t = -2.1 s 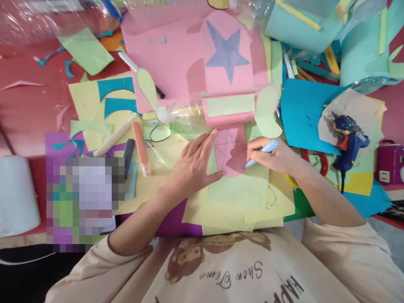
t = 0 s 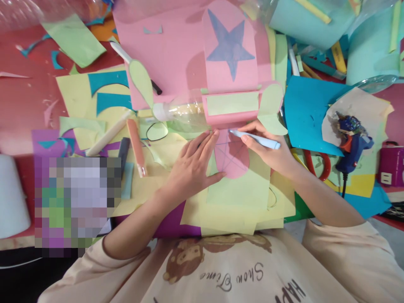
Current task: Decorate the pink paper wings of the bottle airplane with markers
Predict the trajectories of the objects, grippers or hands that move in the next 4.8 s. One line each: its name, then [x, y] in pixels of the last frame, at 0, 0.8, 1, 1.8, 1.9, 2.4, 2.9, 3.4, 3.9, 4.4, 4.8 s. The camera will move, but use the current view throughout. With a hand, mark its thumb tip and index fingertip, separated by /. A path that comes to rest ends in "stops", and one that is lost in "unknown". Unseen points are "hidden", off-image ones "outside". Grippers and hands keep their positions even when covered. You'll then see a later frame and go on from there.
right hand: [243, 138]/[239, 137] [241, 142]/[238, 141] [240, 146]/[237, 146] [242, 141]/[239, 143] [241, 143]/[239, 145] [240, 144]/[238, 145] [244, 137]/[242, 139] [242, 141]/[242, 146] [243, 140]/[244, 147] [245, 136]/[243, 140] [244, 138]/[242, 142]

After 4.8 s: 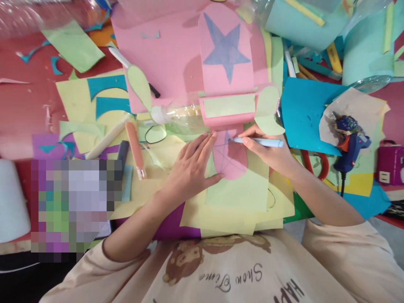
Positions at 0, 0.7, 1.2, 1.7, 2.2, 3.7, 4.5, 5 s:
light blue marker: [258, 141] [258, 142] [258, 142] [261, 143] [252, 150] stops
right hand: [241, 140]/[240, 144] [242, 140]/[242, 146] [242, 140]/[242, 146] [243, 141]/[239, 141] [234, 151]/[235, 151] [236, 149]/[236, 150] [236, 152]/[236, 152] [236, 150]/[233, 146]

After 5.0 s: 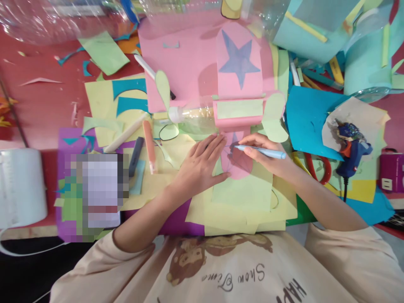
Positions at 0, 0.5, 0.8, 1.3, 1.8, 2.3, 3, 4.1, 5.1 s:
right hand: [243, 150]/[239, 147] [244, 149]/[239, 146] [244, 149]/[242, 149] [244, 156]/[245, 155] [244, 153]/[247, 153] [242, 155]/[244, 155] [243, 152]/[245, 152] [241, 160]/[245, 162] [242, 160]/[247, 162]

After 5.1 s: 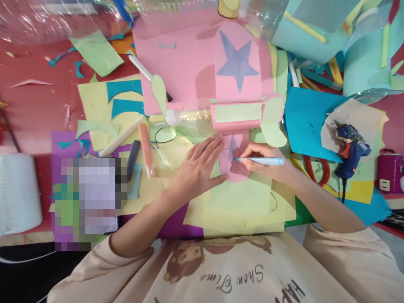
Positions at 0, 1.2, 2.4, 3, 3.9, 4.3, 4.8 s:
right hand: [241, 162]/[246, 164] [242, 164]/[247, 165] [242, 164]/[246, 166] [241, 160]/[246, 160] [242, 154]/[242, 153] [242, 155]/[243, 155] [241, 157]/[244, 160]

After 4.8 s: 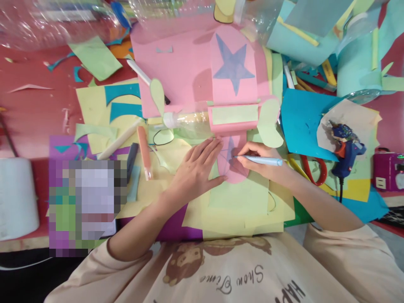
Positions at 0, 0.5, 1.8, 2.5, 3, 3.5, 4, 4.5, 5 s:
light blue marker: [260, 160] [262, 159] [262, 155] [262, 155] [263, 155] [274, 151] [261, 160] [258, 164] [259, 164]
right hand: [239, 158]/[242, 160] [239, 157]/[243, 159] [240, 153]/[250, 160] [241, 152]/[250, 159] [242, 151]/[252, 159] [249, 144]/[252, 156] [239, 159]/[241, 159] [238, 164]/[241, 163] [239, 165]/[242, 166]

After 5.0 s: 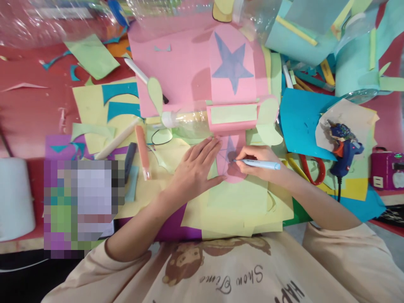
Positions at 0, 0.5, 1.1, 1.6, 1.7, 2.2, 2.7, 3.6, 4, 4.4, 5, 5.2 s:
light blue marker: [258, 163] [260, 161] [259, 163] [260, 163] [260, 163] [262, 161] [267, 153] [257, 161] [256, 166] stops
bottle airplane with pink paper wings: [225, 117] [225, 117] [225, 117] [225, 117] [225, 117] [225, 117] [225, 115] [224, 108] stops
left hand: [225, 174]/[223, 143] [226, 174]/[223, 143] [225, 174]/[223, 142] [226, 174]/[223, 143] [226, 173]/[223, 143] [225, 173]/[223, 143] [225, 173]/[225, 148] [222, 169]/[227, 162] stops
right hand: [238, 164]/[241, 166] [239, 163]/[242, 164] [239, 166]/[243, 167] [241, 165]/[245, 166] [241, 165]/[245, 167] [241, 164]/[246, 166] [252, 146]/[240, 128] [236, 161]/[242, 161] [237, 168]/[243, 168] [238, 171]/[244, 171] [238, 166]/[244, 167] [240, 170]/[244, 171]

